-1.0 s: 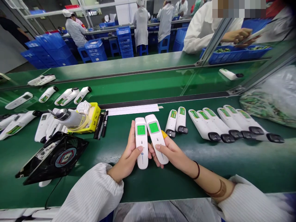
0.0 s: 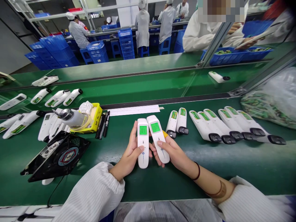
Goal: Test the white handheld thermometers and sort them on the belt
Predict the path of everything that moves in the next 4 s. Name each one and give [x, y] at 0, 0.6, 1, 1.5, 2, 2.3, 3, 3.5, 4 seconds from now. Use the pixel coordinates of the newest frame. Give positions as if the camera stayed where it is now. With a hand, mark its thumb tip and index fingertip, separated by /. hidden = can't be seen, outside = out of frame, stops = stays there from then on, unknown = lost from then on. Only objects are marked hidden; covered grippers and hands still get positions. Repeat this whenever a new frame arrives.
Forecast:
white handheld thermometer: [143, 143] [137, 140] [134, 141] [134, 141] [139, 143] [139, 143] [138, 140] [139, 142] [140, 142]
white handheld thermometer: [158, 139] [152, 137] [146, 139] [146, 140] [151, 141] [151, 141] [152, 138] [154, 141] [152, 142]
left hand: [145, 144]/[135, 123] [144, 138]/[128, 121] [145, 143]/[125, 122] [145, 143]/[126, 122] [150, 146]/[131, 123] [150, 146]/[131, 122] [141, 143]/[130, 121] [142, 143]/[130, 122] [140, 142]/[130, 122]
right hand: [155, 140]/[151, 136] [153, 143]/[150, 147] [145, 152]/[150, 160] [142, 156]/[145, 160] [139, 164]/[141, 160] [139, 161]/[140, 160] [142, 160]/[141, 153] [142, 158]/[148, 162] [141, 161]/[145, 160]

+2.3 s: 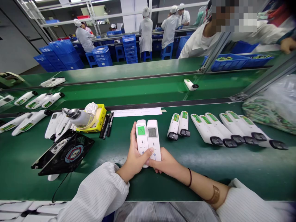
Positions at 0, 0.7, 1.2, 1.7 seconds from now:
left hand: [153, 146]/[135, 123] [145, 142]/[134, 122] [146, 143]/[134, 122] [144, 142]/[134, 122]
right hand: [142, 161]/[143, 160] [145, 159]/[143, 154] [145, 158]/[150, 162] [144, 160]/[147, 160]

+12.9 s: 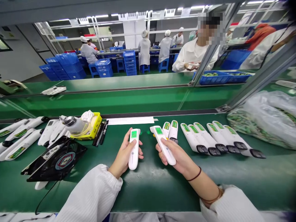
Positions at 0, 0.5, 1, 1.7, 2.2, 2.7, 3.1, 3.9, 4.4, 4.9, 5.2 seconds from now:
white handheld thermometer: [134, 149] [141, 148] [141, 148] [138, 146] [135, 148] [136, 148] [138, 149] [140, 149] [140, 149] [140, 148] [121, 139]
white handheld thermometer: [163, 145] [155, 146] [155, 147] [151, 144] [146, 148] [147, 149] [148, 150] [153, 149] [151, 150] [151, 150] [145, 146]
left hand: [137, 138]/[131, 128] [145, 150]/[132, 128] [145, 151]/[133, 130] [142, 149]/[129, 128] [145, 150]/[126, 129] [147, 151]/[128, 130] [148, 152]/[129, 131] [141, 149]/[131, 130] [141, 148]/[132, 130] [141, 149]/[132, 130] [130, 138]/[113, 123]
right hand: [160, 137]/[160, 145] [151, 150]/[150, 147] [154, 150]/[150, 147] [151, 151]/[147, 149] [142, 160]/[142, 166] [139, 164]/[142, 169] [138, 169]/[138, 168] [141, 166]/[141, 165] [140, 166]/[142, 167] [140, 167]/[142, 167] [146, 156]/[148, 156]

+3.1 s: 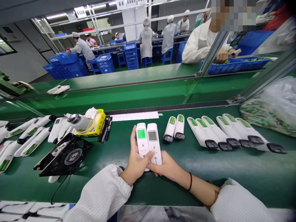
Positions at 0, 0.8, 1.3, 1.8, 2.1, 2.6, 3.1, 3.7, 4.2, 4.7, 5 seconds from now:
white handheld thermometer: [143, 146] [145, 145] [146, 145] [145, 145] [126, 135] [122, 137] [118, 127] [114, 131] stops
white handheld thermometer: [154, 146] [158, 145] [157, 146] [157, 146] [150, 141] [127, 141] [123, 128] [118, 133] stops
white handheld thermometer: [170, 129] [170, 129] [170, 129] [170, 129] [170, 129] [170, 129] [184, 135] [181, 142] [151, 142] [154, 136] [156, 139]
white handheld thermometer: [179, 127] [179, 127] [179, 127] [179, 127] [179, 127] [179, 127] [183, 125] [184, 124] [174, 139] [171, 139] [171, 143]
left hand: [154, 149]/[134, 127] [147, 145]/[135, 126] [147, 144]/[137, 126] [146, 145]/[137, 126] [135, 134]/[117, 119] [129, 128]/[125, 123] [122, 137]/[122, 124] [166, 141]/[166, 133] [140, 130]/[144, 126] [152, 135]/[150, 125] [154, 137]/[144, 124]
right hand: [144, 165]/[144, 163] [147, 162]/[147, 161] [146, 162]/[148, 162] [146, 163]/[148, 163] [151, 152]/[154, 152] [132, 137]/[132, 133] [172, 132]/[172, 132] [188, 128]/[192, 126] [175, 133]/[173, 131] [168, 134]/[169, 140] [167, 138]/[167, 144]

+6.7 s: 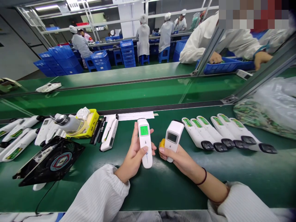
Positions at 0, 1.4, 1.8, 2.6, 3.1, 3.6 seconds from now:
white handheld thermometer: [145, 143] [138, 138] [142, 142] [140, 144] stops
white handheld thermometer: [172, 141] [162, 140] [155, 142] [152, 144] stops
left hand: [148, 145]/[135, 123] [141, 139]/[127, 122] [143, 142]/[130, 124] [150, 146]/[130, 124] stops
right hand: [159, 147]/[163, 152] [159, 144]/[157, 148] [155, 149]/[153, 155] [151, 159]/[152, 162] [150, 157]/[148, 158] [149, 157]/[148, 158]

